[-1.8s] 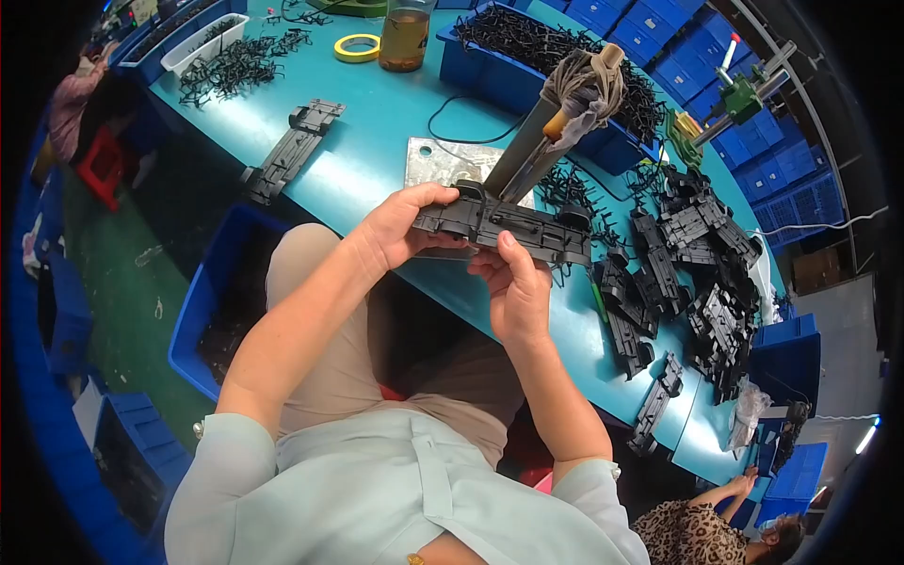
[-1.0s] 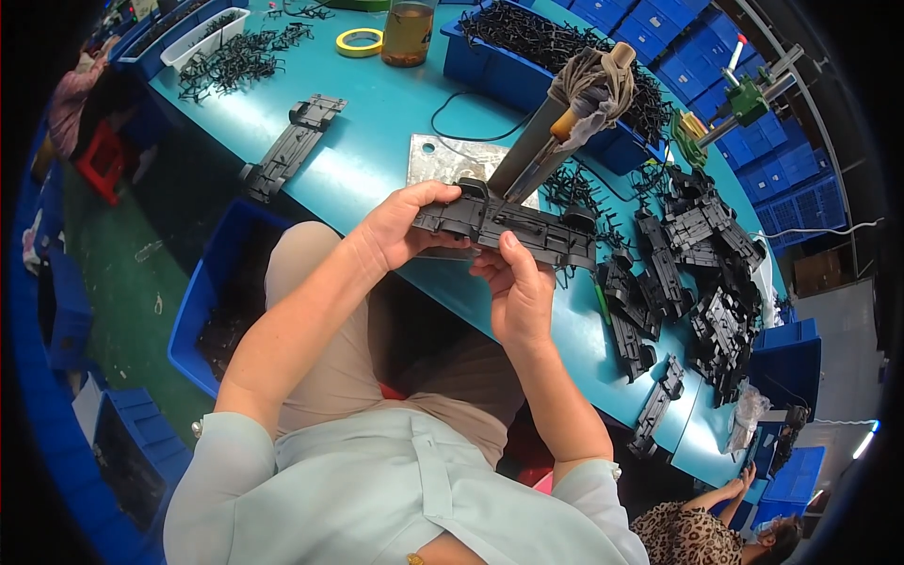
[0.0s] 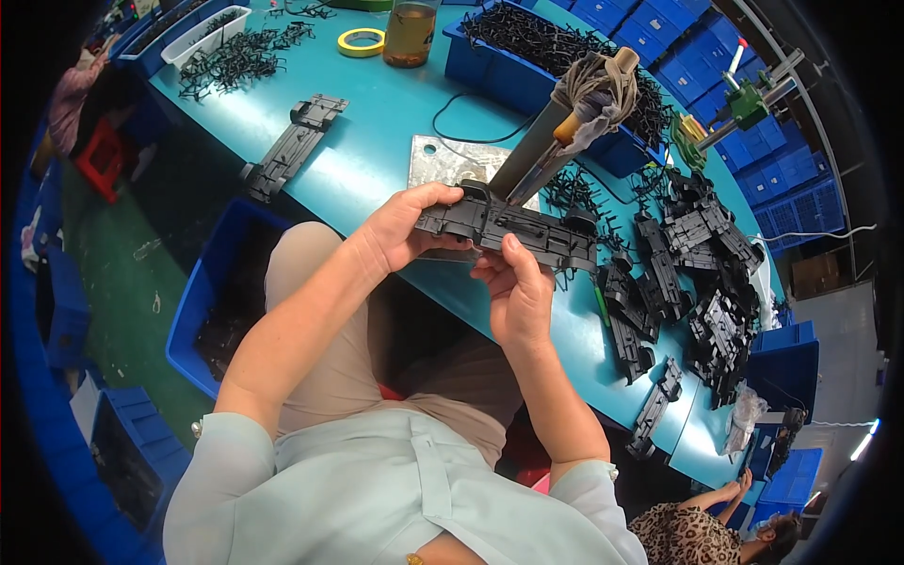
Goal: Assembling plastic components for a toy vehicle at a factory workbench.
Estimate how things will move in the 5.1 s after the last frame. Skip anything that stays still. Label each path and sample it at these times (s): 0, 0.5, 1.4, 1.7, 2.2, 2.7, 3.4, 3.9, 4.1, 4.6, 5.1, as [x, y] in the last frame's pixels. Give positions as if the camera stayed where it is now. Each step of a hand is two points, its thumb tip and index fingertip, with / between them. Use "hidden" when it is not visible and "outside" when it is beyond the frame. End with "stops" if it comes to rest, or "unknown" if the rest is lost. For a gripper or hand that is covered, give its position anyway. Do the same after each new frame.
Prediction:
right hand: [513, 238]/[500, 234] [517, 234]/[501, 233] [521, 227]/[502, 225] [525, 222]/[503, 222] [525, 224]/[504, 223] [526, 221]/[506, 221] stops

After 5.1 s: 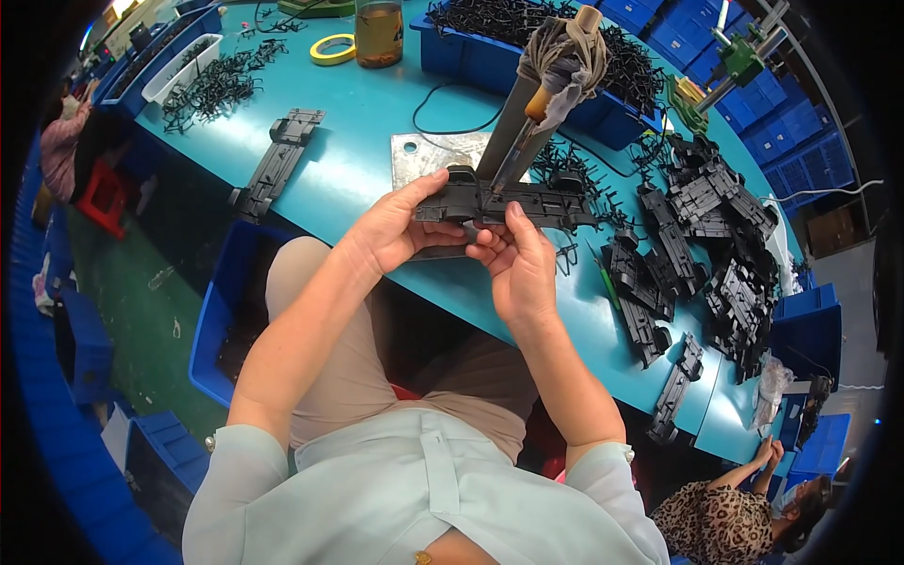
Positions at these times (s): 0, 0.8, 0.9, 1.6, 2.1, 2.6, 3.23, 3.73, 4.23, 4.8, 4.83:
black plastic toy car chassis: [503, 203] [503, 204] [499, 200] [514, 268] [523, 329] [433, 370] [437, 392] [438, 394] [432, 393] [451, 366] [453, 365]
left hand: [442, 170]/[462, 182] [438, 169]/[458, 185] [435, 167]/[457, 182] [460, 254]/[475, 255] [444, 300]/[454, 291] [407, 289]/[425, 286] [430, 344]/[442, 338] [429, 346]/[435, 344] [424, 341]/[429, 344] [435, 330]/[443, 322] [436, 331]/[447, 321]
right hand: [519, 204]/[495, 211] [518, 206]/[497, 211] [516, 205]/[497, 208] [516, 282]/[510, 278] [489, 339]/[495, 318] [472, 355]/[451, 340] [468, 344]/[473, 342] [467, 345]/[478, 346] [464, 344]/[474, 332] [434, 362]/[453, 322] [433, 362]/[452, 321]

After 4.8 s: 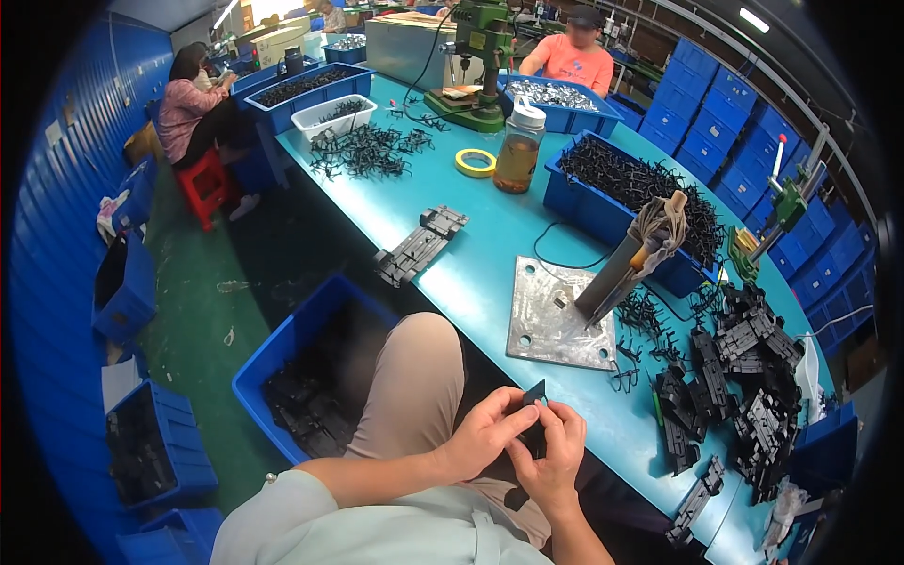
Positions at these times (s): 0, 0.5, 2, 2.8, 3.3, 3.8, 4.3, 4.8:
black plastic toy car chassis: [531, 441] [536, 457] [556, 413] [554, 397] stops
left hand: [530, 409]/[536, 405] [527, 414]/[533, 397] [561, 344]/[563, 351] [565, 326]/[569, 333] stops
right hand: [512, 438]/[540, 407] [561, 425]/[555, 412] [604, 380]/[595, 371] [609, 366]/[602, 359] stops

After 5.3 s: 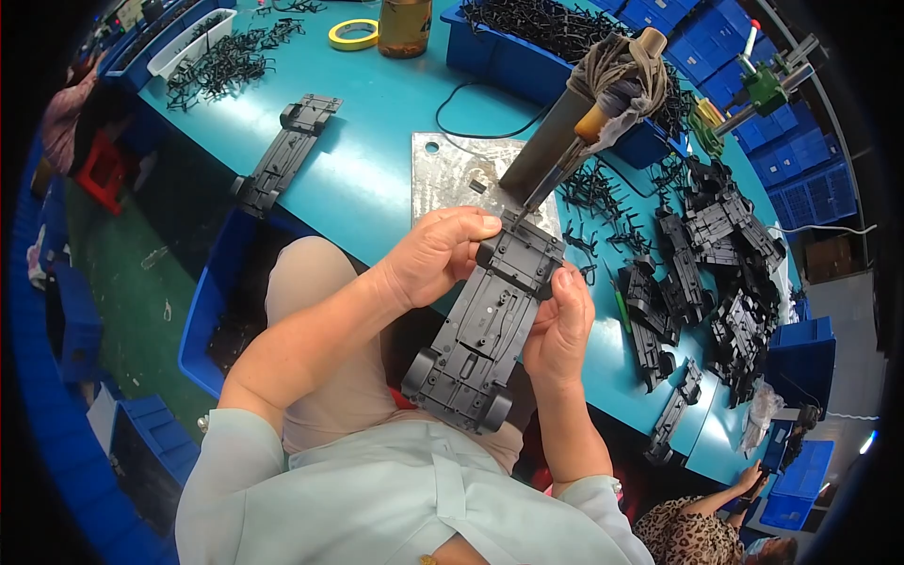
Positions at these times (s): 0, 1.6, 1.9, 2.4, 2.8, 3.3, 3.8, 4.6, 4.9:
black plastic toy car chassis: [487, 321] [469, 309] [469, 312] [467, 313] [468, 313] [467, 314] [469, 313] [443, 361] [434, 372]
left hand: [492, 218]/[497, 230] [454, 208]/[459, 215] [455, 208]/[460, 216] [454, 208]/[463, 215] [458, 208]/[468, 213] [453, 209]/[463, 213] [456, 205]/[465, 212] [428, 305]/[437, 301] [421, 318]/[419, 320]
right hand: [562, 267]/[547, 257] [538, 251]/[521, 252] [535, 254]/[521, 254] [536, 253]/[519, 256] [539, 253]/[522, 256] [537, 251]/[521, 256] [535, 249]/[521, 254] [496, 329]/[483, 317] [482, 332]/[471, 327]

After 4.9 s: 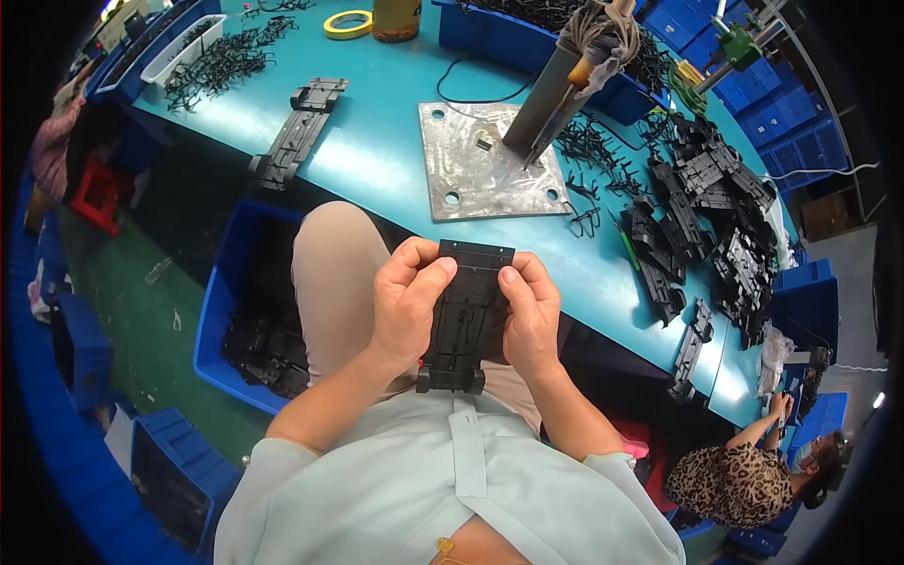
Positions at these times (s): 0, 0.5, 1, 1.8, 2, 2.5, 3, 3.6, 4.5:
black plastic toy car chassis: [463, 314] [458, 329] [457, 349] [375, 203] [314, 136] [325, 130] [251, 292] [286, 290] [276, 280]
left hand: [447, 262]/[445, 264] [444, 273]/[437, 284] [443, 273]/[438, 285] [347, 195]/[360, 186] [296, 111]/[299, 119] [311, 110]/[305, 112] [228, 295]/[227, 300] [299, 305]/[298, 313] [358, 276]/[356, 275]
right hand: [504, 271]/[494, 268] [501, 268]/[490, 282] [500, 272]/[492, 294] [542, 233]/[517, 225] [535, 249]/[524, 243] [554, 244]/[541, 245] [568, 245]/[559, 259] [568, 236]/[561, 238] [572, 246]/[564, 256]

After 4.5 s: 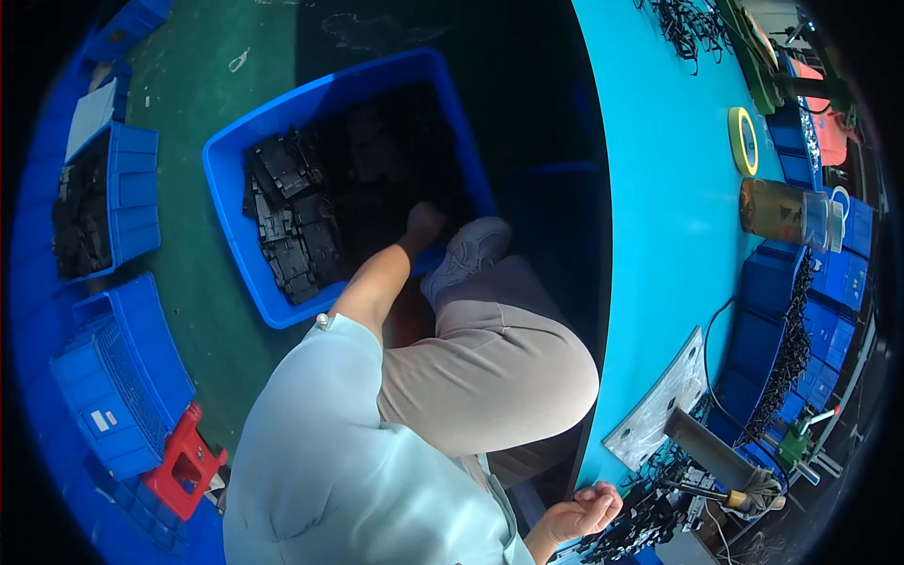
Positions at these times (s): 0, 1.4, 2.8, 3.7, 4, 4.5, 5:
left hand: [443, 228]/[442, 223] [412, 183]/[405, 178] [420, 203]/[422, 185] [371, 209]/[354, 181] [376, 219]/[365, 182] [346, 212]/[344, 194] [353, 213]/[336, 205]

